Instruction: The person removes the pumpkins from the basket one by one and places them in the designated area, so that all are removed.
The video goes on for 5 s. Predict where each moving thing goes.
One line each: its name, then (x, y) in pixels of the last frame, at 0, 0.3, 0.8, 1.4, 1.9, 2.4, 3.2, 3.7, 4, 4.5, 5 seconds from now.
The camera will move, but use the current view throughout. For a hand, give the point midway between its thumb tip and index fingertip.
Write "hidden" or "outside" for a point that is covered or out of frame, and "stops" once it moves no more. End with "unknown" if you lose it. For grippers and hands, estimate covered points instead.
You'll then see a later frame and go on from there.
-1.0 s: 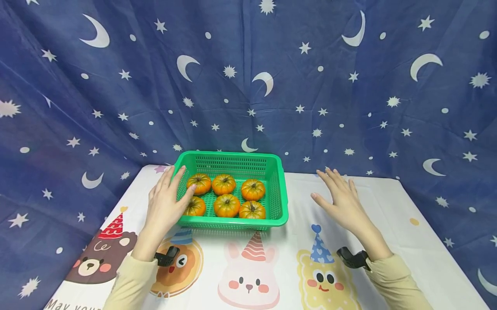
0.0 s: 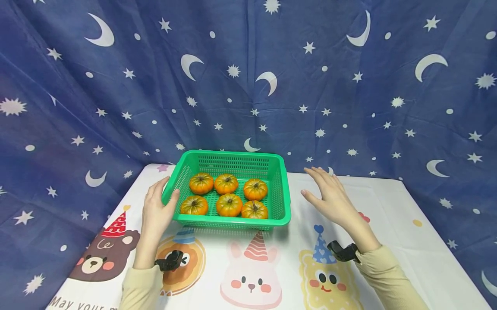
left hand: (173, 184) (172, 186) (171, 189) (167, 190) stops
right hand: (302, 181) (297, 180) (285, 174) (274, 171) (267, 171) (263, 171) (250, 182) (249, 185) (247, 188) (248, 192) (250, 193)

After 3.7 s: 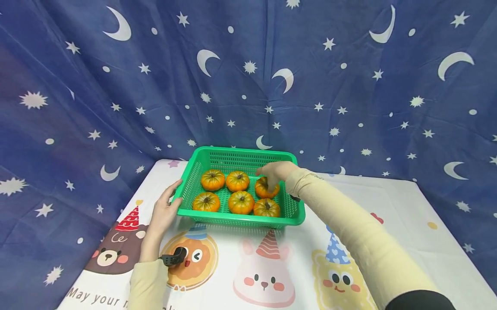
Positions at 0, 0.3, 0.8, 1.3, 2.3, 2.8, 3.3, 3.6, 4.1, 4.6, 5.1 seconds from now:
small orange pumpkin: (267, 188) (266, 188) (267, 189) (267, 189) (265, 183) (267, 182) (271, 185) (280, 187) (297, 185) (313, 185) (321, 184)
right hand: (261, 184) (259, 186) (260, 190) (262, 191) (259, 184) (263, 184) (266, 188) (274, 189) (292, 187) (308, 186) (316, 186)

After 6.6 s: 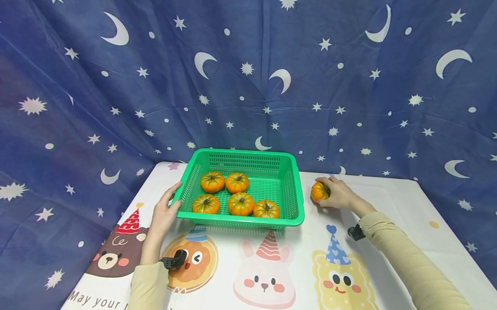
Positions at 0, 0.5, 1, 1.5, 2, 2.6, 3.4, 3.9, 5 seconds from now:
right hand: (317, 190) (316, 189) (315, 188) (317, 187) (318, 185) (316, 182) (303, 179) (292, 182) (270, 201)

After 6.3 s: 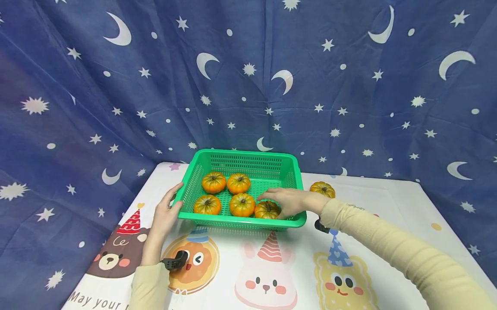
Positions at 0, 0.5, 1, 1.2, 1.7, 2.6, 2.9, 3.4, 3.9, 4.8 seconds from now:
small orange pumpkin: (267, 211) (267, 211) (267, 211) (267, 210) (269, 203) (276, 194) (282, 193) (296, 191) (308, 189) (336, 194)
right hand: (265, 211) (264, 211) (264, 212) (264, 211) (265, 204) (273, 194) (280, 193) (294, 191) (306, 191) (334, 193)

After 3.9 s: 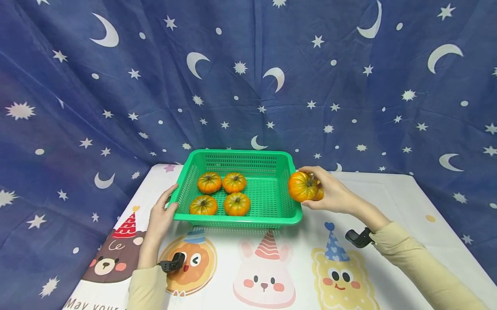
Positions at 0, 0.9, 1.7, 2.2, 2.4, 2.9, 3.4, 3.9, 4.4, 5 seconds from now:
small orange pumpkin: (303, 186) (331, 190) (343, 188) (345, 187) (345, 187) (345, 187) (344, 189) stops
right hand: (301, 188) (328, 189) (340, 187) (343, 186) (344, 186) (344, 185) (342, 186) stops

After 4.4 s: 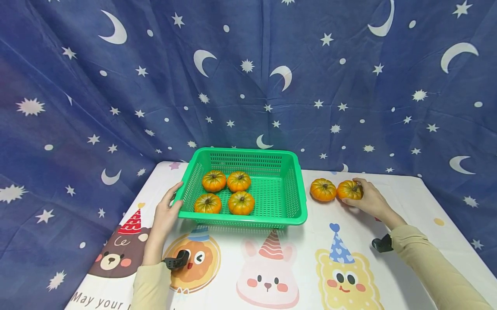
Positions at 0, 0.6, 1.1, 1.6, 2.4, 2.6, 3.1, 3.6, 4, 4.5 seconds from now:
right hand: (348, 190) (347, 191) (347, 191) (350, 192) (354, 187) (353, 185) (348, 179) (335, 171) (322, 169) (304, 167)

